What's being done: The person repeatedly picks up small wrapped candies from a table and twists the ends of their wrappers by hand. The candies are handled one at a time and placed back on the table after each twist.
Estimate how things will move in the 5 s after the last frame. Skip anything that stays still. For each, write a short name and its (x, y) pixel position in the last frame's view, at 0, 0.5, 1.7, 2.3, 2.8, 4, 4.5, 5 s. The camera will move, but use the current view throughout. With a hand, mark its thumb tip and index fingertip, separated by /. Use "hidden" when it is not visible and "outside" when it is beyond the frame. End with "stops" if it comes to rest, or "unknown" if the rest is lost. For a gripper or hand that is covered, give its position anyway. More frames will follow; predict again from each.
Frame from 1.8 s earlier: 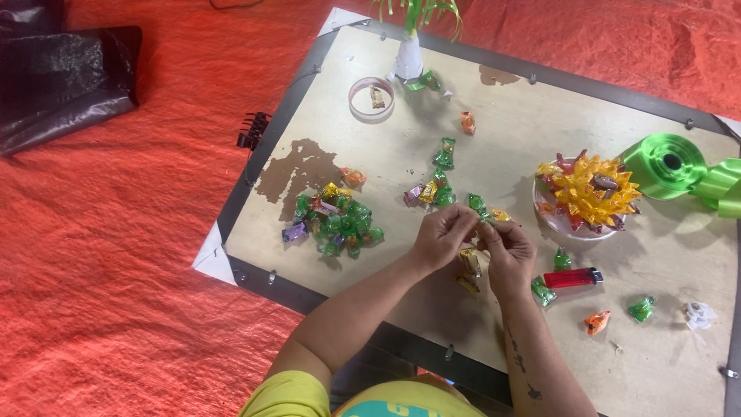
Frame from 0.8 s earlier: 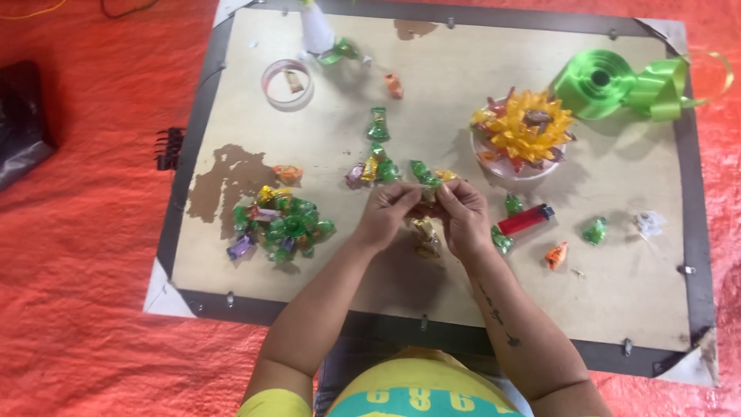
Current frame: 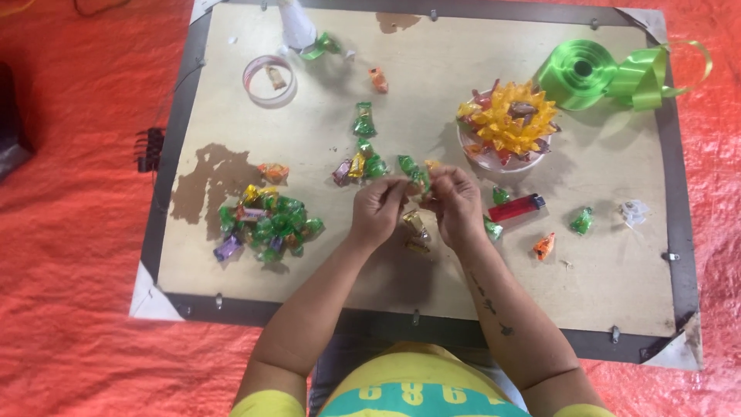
gold-brown wrapped candy: (415, 189) (404, 185) (404, 184) (408, 185) (408, 184) (371, 178) (258, 214) (261, 215)
left hand: (405, 182)/(415, 189) (397, 178)/(400, 174) (393, 178)/(392, 182) (395, 180)/(396, 168) (403, 182)/(399, 179) (364, 180)/(371, 170) (251, 211)/(251, 203) (288, 176)/(288, 173)
right hand: (436, 172)/(432, 174) (411, 182)/(420, 181) (421, 182)/(421, 182) (422, 180)/(423, 180) (418, 184)/(421, 175) (422, 178)/(418, 177) stops

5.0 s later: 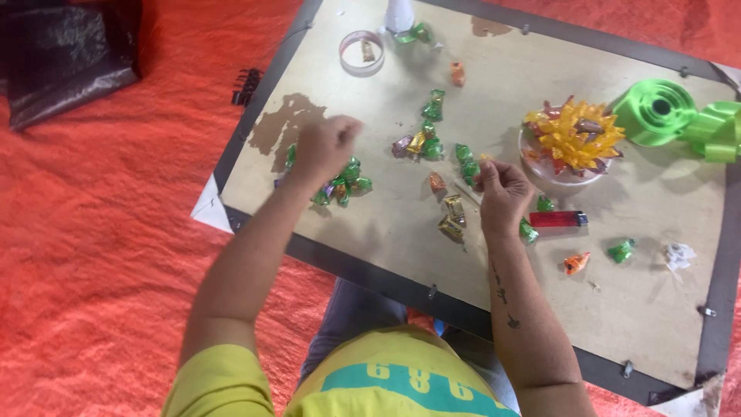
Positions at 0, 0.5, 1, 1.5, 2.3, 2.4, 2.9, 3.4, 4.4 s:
gold-brown wrapped candy: (335, 147) (352, 141) stops
green wrapped candy: (433, 149) (435, 153) (464, 167) (477, 166) (476, 170) (477, 175) (467, 185) (467, 180) (477, 174)
left hand: (361, 127)/(361, 126) (440, 161)/(438, 149) (466, 152)/(463, 150) (483, 164)/(491, 151) (484, 170)/(487, 161) (482, 168)/(481, 164) (481, 165)/(479, 169) (475, 156)/(476, 164) (472, 171)/(482, 160)

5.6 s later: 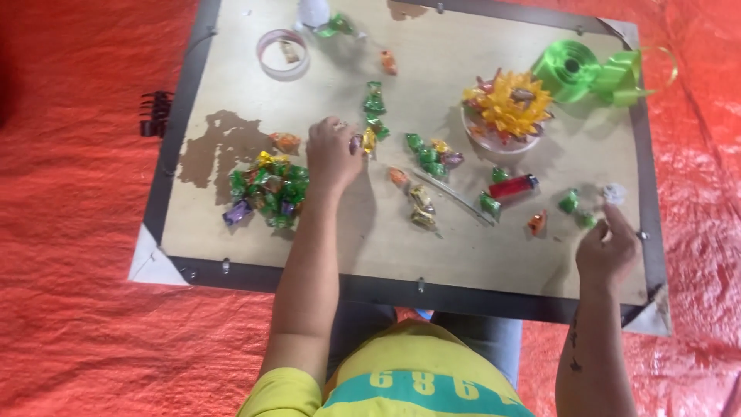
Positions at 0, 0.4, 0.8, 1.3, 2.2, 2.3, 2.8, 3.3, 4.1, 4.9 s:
pale purple wrapped candy: (355, 142) (352, 127) (386, 121) (389, 120) (392, 127) (394, 127) (399, 124) (397, 127) (388, 112) (403, 128)
left hand: (357, 144)/(356, 128) (365, 131)/(361, 124) (399, 132)/(390, 123) (395, 130)/(399, 118) (392, 116)/(393, 142) (395, 116)/(397, 142) (398, 124)/(395, 132) (394, 121)/(393, 143) (375, 112)/(379, 136) (394, 118)/(396, 124)
right hand: (606, 226)/(604, 205) (537, 196)/(529, 188) (405, 134)/(406, 125) (399, 127)/(399, 118) (394, 137)/(397, 130) (401, 132)/(399, 135) (408, 128)/(407, 124) (405, 128)/(404, 127) (422, 122)/(404, 130) (413, 126)/(408, 125)

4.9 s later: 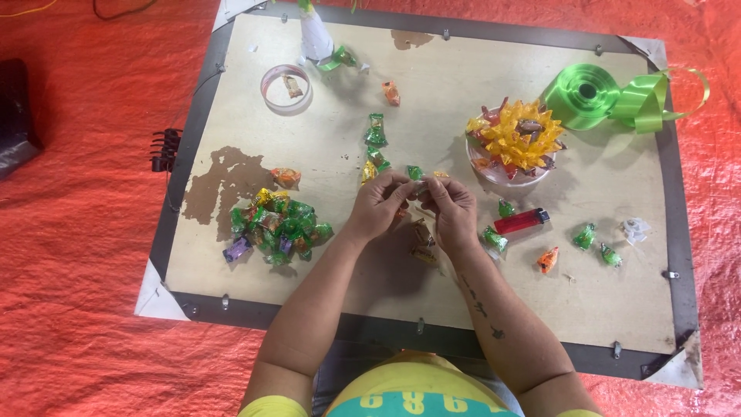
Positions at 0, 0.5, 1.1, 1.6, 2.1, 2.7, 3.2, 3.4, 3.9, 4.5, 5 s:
pale purple wrapped candy: (418, 188) (422, 196) (416, 192) (405, 196) (369, 175) (386, 177) hidden hidden hidden (281, 231) (281, 231)
left hand: (409, 177)/(411, 181) (419, 191)/(422, 194) (417, 194)/(421, 186) (415, 201)/(412, 189) (384, 168)/(379, 157) (392, 179)/(397, 174) (343, 185)/(341, 198) (283, 218)/(279, 213) (304, 232)/(300, 216) (397, 192)/(414, 167) (409, 180)/(414, 168)
right hand: (430, 180)/(425, 178) (435, 183)/(426, 190) (422, 185)/(423, 183) (416, 190)/(417, 197) (425, 184)/(411, 205) (413, 188)/(413, 194) (433, 175)/(438, 167) (412, 185)/(423, 169) (402, 196)/(407, 176) (422, 179)/(421, 164) (419, 181)/(419, 163)

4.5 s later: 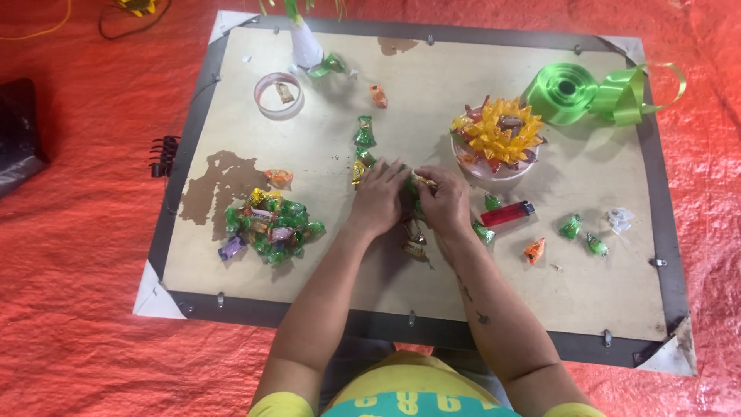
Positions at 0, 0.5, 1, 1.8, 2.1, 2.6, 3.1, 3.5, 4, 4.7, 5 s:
green wrapped candy: (406, 173) (408, 178) (412, 174) (410, 179) (404, 178) (408, 186) (409, 187) (409, 181) (412, 186) hidden hidden
left hand: (394, 196)/(411, 171) (405, 184)/(410, 172) (390, 170)/(394, 165) (402, 178)/(402, 168) (400, 178)/(396, 172) (404, 175)/(402, 170) (410, 181)/(408, 183) (403, 176)/(405, 181) (412, 184)/(405, 187) (410, 190)/(414, 179) (428, 218)/(432, 207)
right hand: (418, 182)/(416, 168) (415, 184)/(414, 167) (410, 183)/(417, 169) (407, 183)/(414, 175) (422, 178)/(422, 171) (415, 188)/(417, 187) (418, 182)/(419, 185) (429, 175)/(420, 179) (422, 181)/(415, 181) (422, 185)/(415, 182) (439, 183)/(428, 182)

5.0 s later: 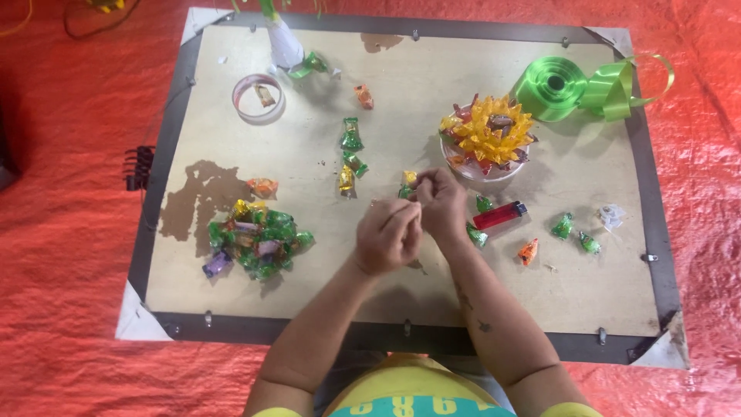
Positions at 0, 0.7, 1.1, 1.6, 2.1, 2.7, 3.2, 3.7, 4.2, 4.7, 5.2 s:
green wrapped candy: hidden (408, 180) (393, 174) (394, 178) (395, 179) (397, 180) (402, 189) (284, 219) hidden hidden hidden
orange wrapped candy: (378, 210) (378, 210) (378, 210) (378, 210) (378, 210) (378, 210) (378, 210) (378, 210) (378, 210) (384, 200) (407, 177)
left hand: (418, 218)/(422, 207) (375, 172)/(387, 169) (397, 180)/(397, 168) (389, 182)/(398, 166) (394, 184)/(398, 180) (401, 186)/(402, 172) (403, 190)/(402, 182) (275, 216)/(286, 206) (235, 249)/(232, 241) (380, 211)/(393, 198) (404, 167)/(405, 165)
right hand: (427, 180)/(416, 180) (424, 174)/(418, 175) (399, 186)/(401, 181) (396, 185)/(401, 176) (402, 181)/(402, 176) (410, 178)/(406, 172) (416, 179)/(411, 188) (442, 170)/(429, 187) (412, 175)/(408, 174) (437, 162)/(435, 164) (418, 183)/(421, 175)

